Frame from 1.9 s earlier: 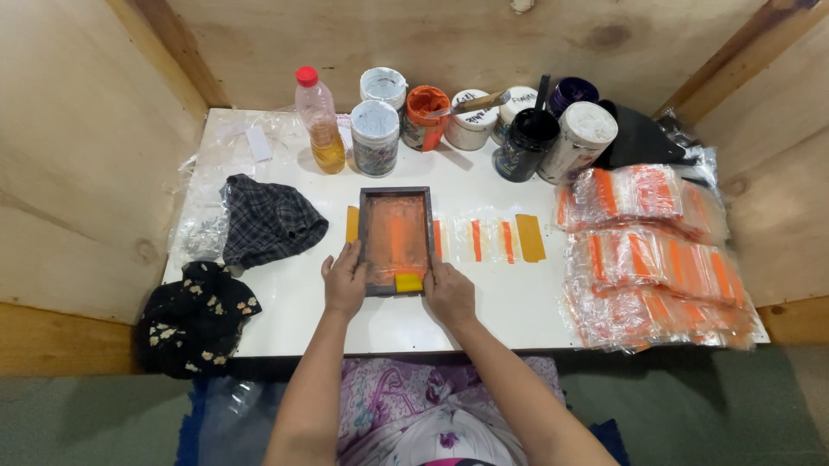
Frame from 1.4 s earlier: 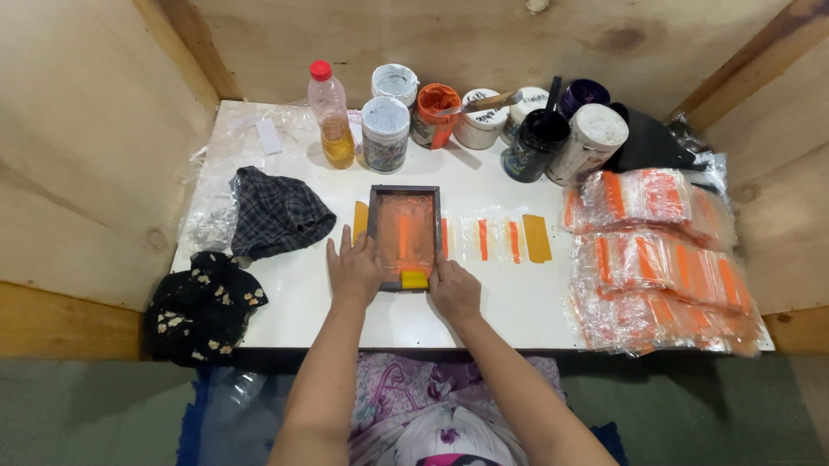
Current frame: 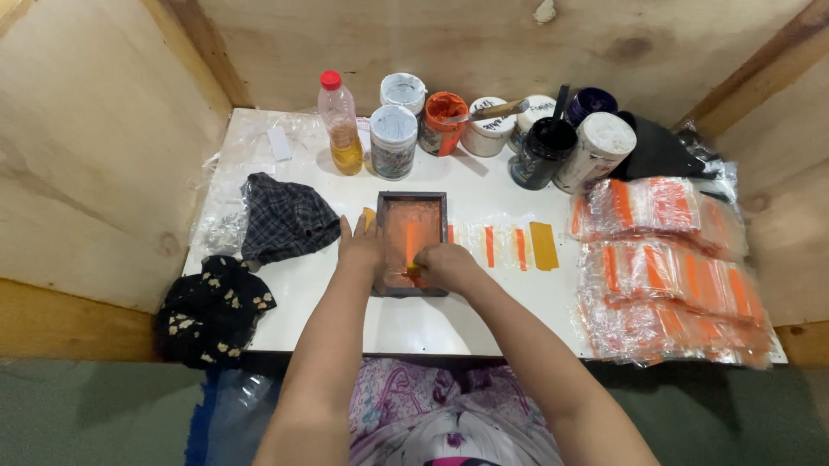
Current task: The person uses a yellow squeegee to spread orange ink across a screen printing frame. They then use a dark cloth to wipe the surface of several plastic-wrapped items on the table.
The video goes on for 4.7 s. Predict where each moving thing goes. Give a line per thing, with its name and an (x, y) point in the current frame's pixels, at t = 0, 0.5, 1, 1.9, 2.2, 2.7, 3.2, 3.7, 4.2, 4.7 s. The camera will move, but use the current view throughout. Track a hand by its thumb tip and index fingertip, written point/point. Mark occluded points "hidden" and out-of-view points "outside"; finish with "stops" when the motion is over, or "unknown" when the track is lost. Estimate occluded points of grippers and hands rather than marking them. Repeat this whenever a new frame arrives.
yellow squeegee: (413, 268) (412, 261) (411, 218) (408, 233) (409, 268) (405, 211) (420, 206) (409, 240) (402, 202) (402, 266)
left hand: (387, 270)/(383, 229) (365, 289)/(381, 230) (364, 280)/(380, 231) (377, 293)/(380, 230) (370, 289)/(379, 229) (367, 281)/(382, 229) stops
right hand: (424, 274)/(418, 267) (423, 264)/(416, 258) (418, 225)/(416, 218) (415, 237)/(413, 236) (416, 275)/(413, 272) (409, 217)/(409, 216) (424, 214)/(428, 214) (413, 252)/(412, 244) (407, 207)/(407, 206) (419, 271)/(411, 268)

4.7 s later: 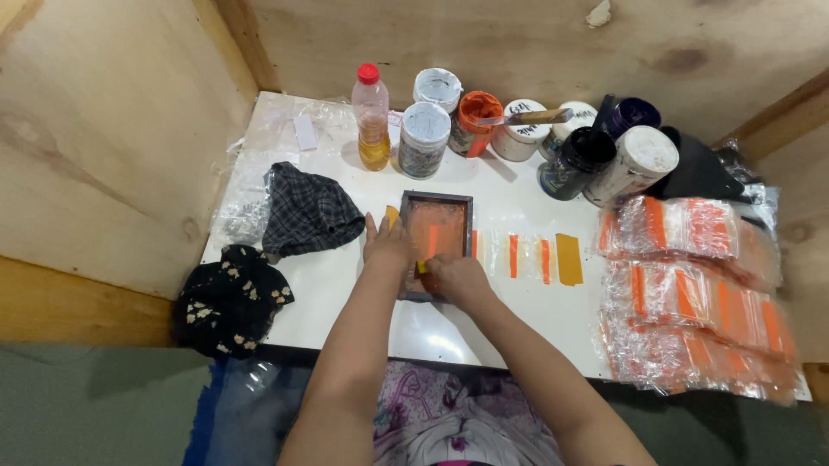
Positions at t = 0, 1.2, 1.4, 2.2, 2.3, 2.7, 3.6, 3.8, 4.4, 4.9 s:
dark screen printing frame: (434, 245) (435, 246) (434, 245) (432, 243) (432, 246) (432, 244) (431, 242) (430, 242) (417, 233) (363, 234)
yellow squeegee: (422, 267) (439, 216) (433, 203) (420, 274) (421, 277) (343, 278) stops
left hand: (387, 281)/(406, 232) (382, 281)/(404, 230) (381, 282)/(403, 230) (396, 271)/(400, 228) (396, 283)/(400, 226) (392, 246)/(373, 230) (402, 245)/(392, 234) (401, 244)/(392, 234) (385, 240)/(377, 232) (330, 241)/(322, 235)
right hand: (440, 273)/(432, 269) (443, 221)/(438, 211) (438, 206)/(436, 207) (438, 279)/(431, 277) (439, 281)/(430, 276) (485, 274)/(483, 260) (479, 275)/(484, 268) (479, 275)/(482, 268) (479, 275)/(484, 268) (478, 275)/(488, 264)

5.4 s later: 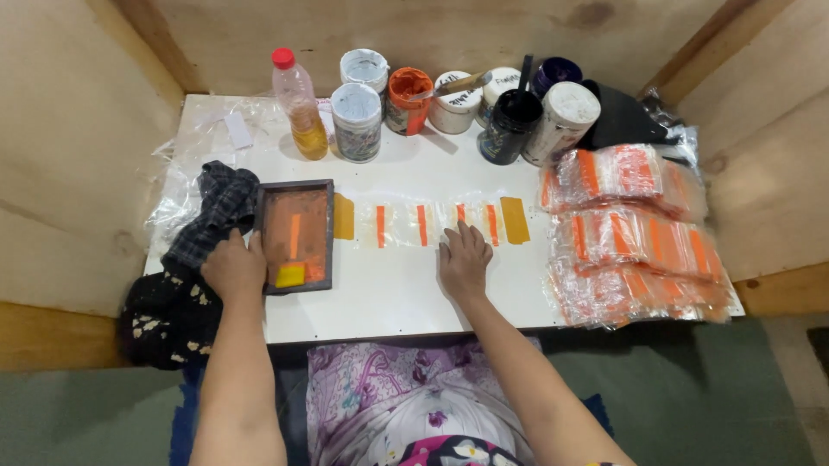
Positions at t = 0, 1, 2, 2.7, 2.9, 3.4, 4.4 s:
dark plaid cloth: (218, 214) (218, 214) (218, 214) (218, 214) (204, 203) (138, 199) (488, 327)
left hand: (255, 235)/(234, 233) (364, 235)/(364, 219) (370, 213)/(366, 213) (233, 231)/(215, 219) (231, 235)/(192, 215) (153, 232)/(129, 230) (482, 285)/(476, 275)
right hand: (443, 244)/(446, 234) (509, 212)/(506, 204) (509, 192)/(508, 195) (438, 196)/(442, 184) (409, 211)/(409, 199) (407, 218)/(406, 209) (500, 282)/(496, 283)

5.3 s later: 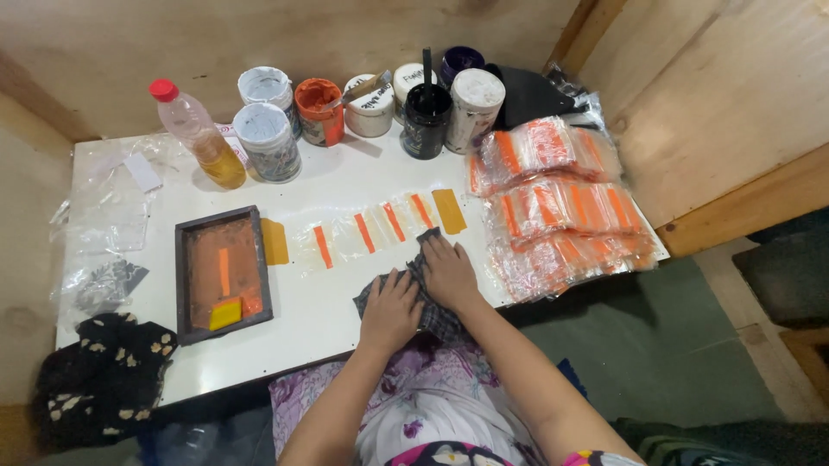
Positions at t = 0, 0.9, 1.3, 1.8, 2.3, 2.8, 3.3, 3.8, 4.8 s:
dark plaid cloth: (425, 295) (412, 310) (402, 308) (422, 309) (403, 302) (391, 310) (378, 306) (382, 299) (380, 291)
left hand: (423, 302)/(417, 285) (396, 281)/(378, 260) (373, 260)/(381, 248) (420, 270)/(416, 270) (376, 288)/(348, 264) (377, 294)/(355, 269) (377, 295)/(354, 270) (376, 295)/(352, 265) (374, 295)/(350, 261)
right hand: (424, 265)/(424, 245) (404, 269)/(400, 257) (414, 275)/(408, 270) (439, 248)/(443, 266) (392, 270)/(377, 252) (374, 299)/(347, 269) (353, 263)/(333, 247) (361, 259)/(346, 250) (353, 244)/(336, 225)

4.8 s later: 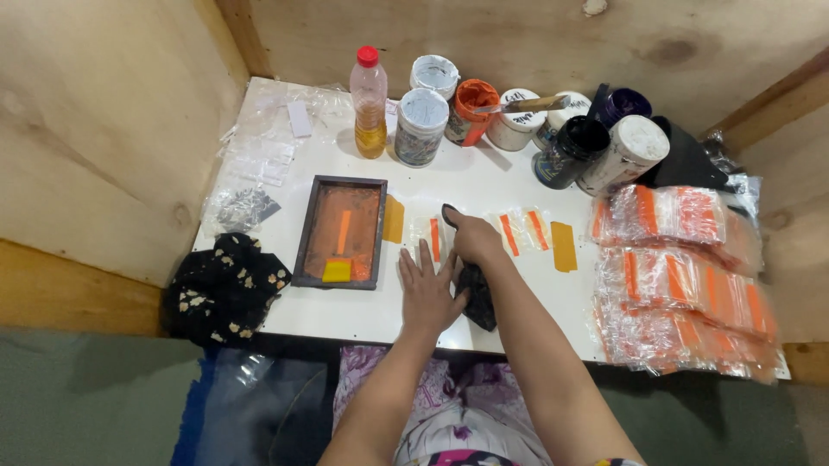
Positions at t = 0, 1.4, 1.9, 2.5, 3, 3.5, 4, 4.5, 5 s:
dark plaid cloth: (475, 291) (462, 270) (546, 316) (482, 323) (497, 316) (574, 322) (575, 320) (563, 309) (576, 305)
left hand: (470, 293)/(455, 252) (469, 282)/(438, 244) (408, 262)/(412, 239) (473, 264)/(467, 243) (480, 279)/(462, 248) (446, 270)/(416, 236) (437, 266)/(408, 233) (440, 271)/(417, 238) (444, 276)/(421, 239)
right hand: (460, 237)/(446, 213) (437, 211)/(429, 202) (530, 282)/(523, 259) (463, 280)/(458, 246) (484, 271)/(490, 241) (561, 270)/(572, 235) (561, 270)/(573, 234) (566, 266)/(589, 229) (536, 258)/(527, 225)

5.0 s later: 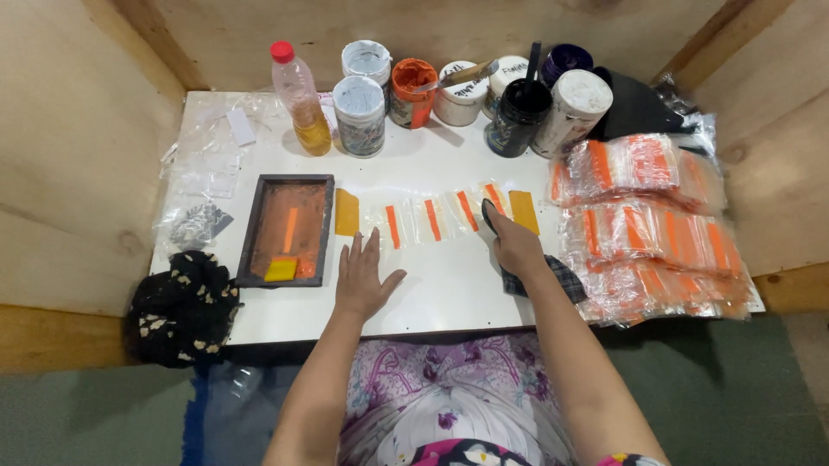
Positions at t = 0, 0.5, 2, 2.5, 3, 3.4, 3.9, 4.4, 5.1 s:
dark plaid cloth: (544, 277) (551, 286) (520, 281) (504, 270) (534, 295) (526, 297) (542, 291) (539, 279) (536, 292)
left hand: (405, 269)/(379, 235) (393, 266)/(367, 231) (466, 283)/(447, 250) (473, 282)/(447, 249) (483, 281)/(464, 246) (517, 278)/(487, 244) stops
right hand: (500, 236)/(486, 205) (494, 248)/(476, 217) (451, 260)/(429, 243) (448, 240)/(434, 213) (533, 255)/(525, 234) (506, 252)/(486, 239) (499, 251)/(475, 252) (499, 234)/(473, 223) (533, 249)/(524, 232)

